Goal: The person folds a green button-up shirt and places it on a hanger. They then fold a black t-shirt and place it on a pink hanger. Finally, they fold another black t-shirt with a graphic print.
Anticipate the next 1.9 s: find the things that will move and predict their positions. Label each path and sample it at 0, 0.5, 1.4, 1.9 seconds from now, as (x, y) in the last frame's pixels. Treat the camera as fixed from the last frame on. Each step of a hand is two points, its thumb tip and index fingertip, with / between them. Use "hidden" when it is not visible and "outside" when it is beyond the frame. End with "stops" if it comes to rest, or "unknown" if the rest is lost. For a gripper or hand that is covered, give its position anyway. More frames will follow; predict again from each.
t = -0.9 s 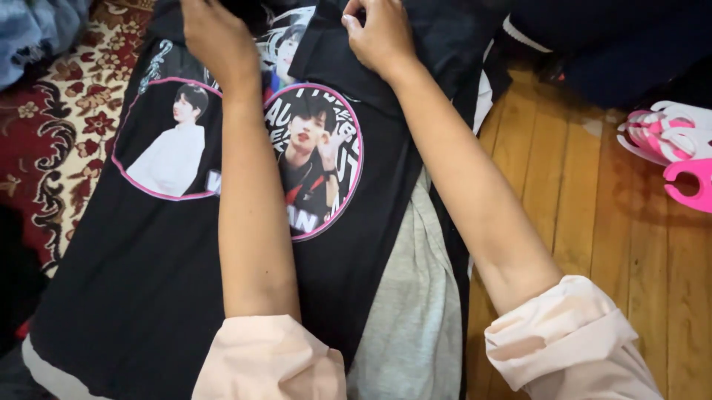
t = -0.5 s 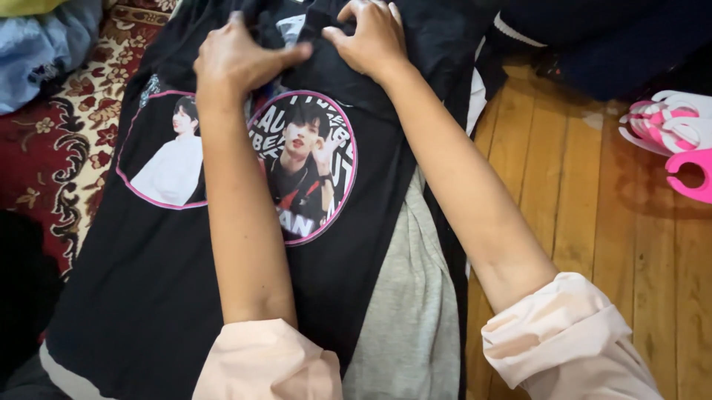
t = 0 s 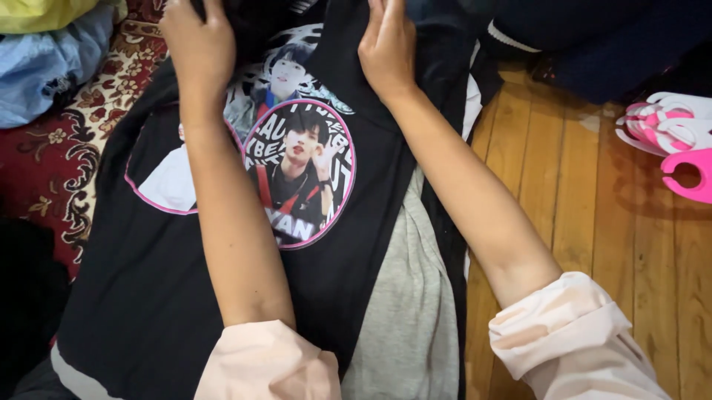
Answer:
black t-shirt with graphic print: (273, 194) (295, 195) (259, 207) (267, 207)
left hand: outside/(206, 6) (361, 62)/(319, 25) (201, 55)/(178, 49) (215, 46)/(208, 55)
right hand: (376, 1)/outside (363, 56)/(378, 51) (392, 29)/(388, 12) (371, 53)/(372, 43)

